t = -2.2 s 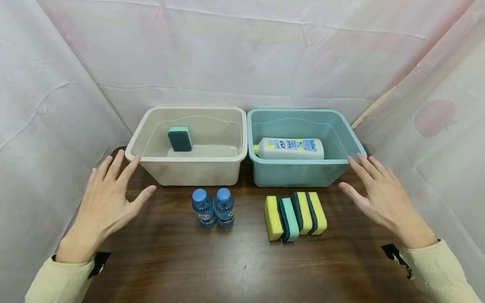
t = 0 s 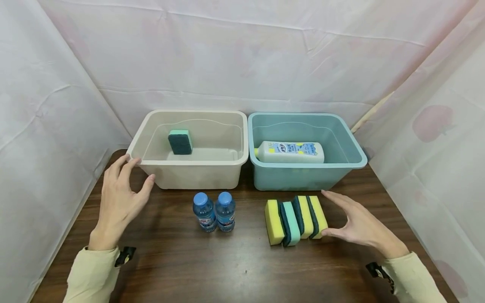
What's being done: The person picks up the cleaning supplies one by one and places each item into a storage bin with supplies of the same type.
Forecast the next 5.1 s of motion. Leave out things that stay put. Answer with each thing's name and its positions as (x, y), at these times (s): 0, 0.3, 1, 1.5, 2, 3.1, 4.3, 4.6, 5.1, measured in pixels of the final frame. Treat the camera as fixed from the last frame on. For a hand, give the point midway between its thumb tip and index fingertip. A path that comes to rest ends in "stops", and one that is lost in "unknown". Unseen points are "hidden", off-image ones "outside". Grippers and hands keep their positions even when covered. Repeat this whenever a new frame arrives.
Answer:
yellow sponge with dark green scouring pad: (318, 217) (318, 217) (318, 217) (320, 216) (320, 211) (326, 202) (330, 196) stops
left hand: (142, 170) (144, 167) (146, 168) (146, 168) (146, 169) (145, 169) (146, 169) (147, 167) (151, 164)
right hand: (322, 213) (318, 214) (314, 216) (318, 214) (321, 210) (332, 201) (338, 195) (339, 194) (340, 191)

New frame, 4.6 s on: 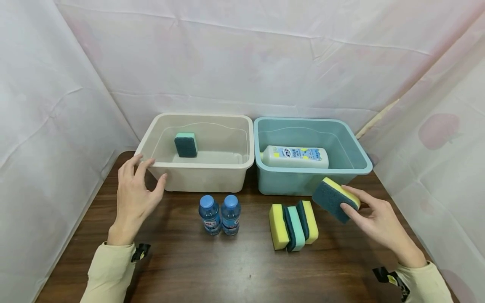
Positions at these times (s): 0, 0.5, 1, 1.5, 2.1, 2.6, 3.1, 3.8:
yellow sponge with dark green scouring pad: (335, 199) (336, 197) (337, 190) (334, 186) (333, 182) (328, 179) (326, 175) (319, 173)
right hand: (344, 199) (346, 196) (347, 189) (345, 185) (342, 180) (337, 177) (335, 173) (329, 169)

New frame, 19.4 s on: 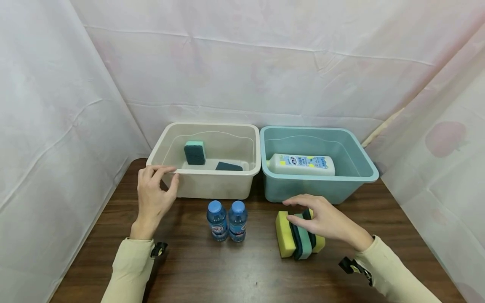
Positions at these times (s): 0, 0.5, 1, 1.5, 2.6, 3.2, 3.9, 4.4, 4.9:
yellow sponge with dark green scouring pad: (317, 237) (317, 237) (317, 237) (317, 237) (316, 230) (318, 231) (320, 230) (321, 231) (323, 227)
right hand: (285, 213) (297, 212) (304, 211) (308, 210) (311, 214) (314, 214) (319, 214) (320, 215) (323, 211)

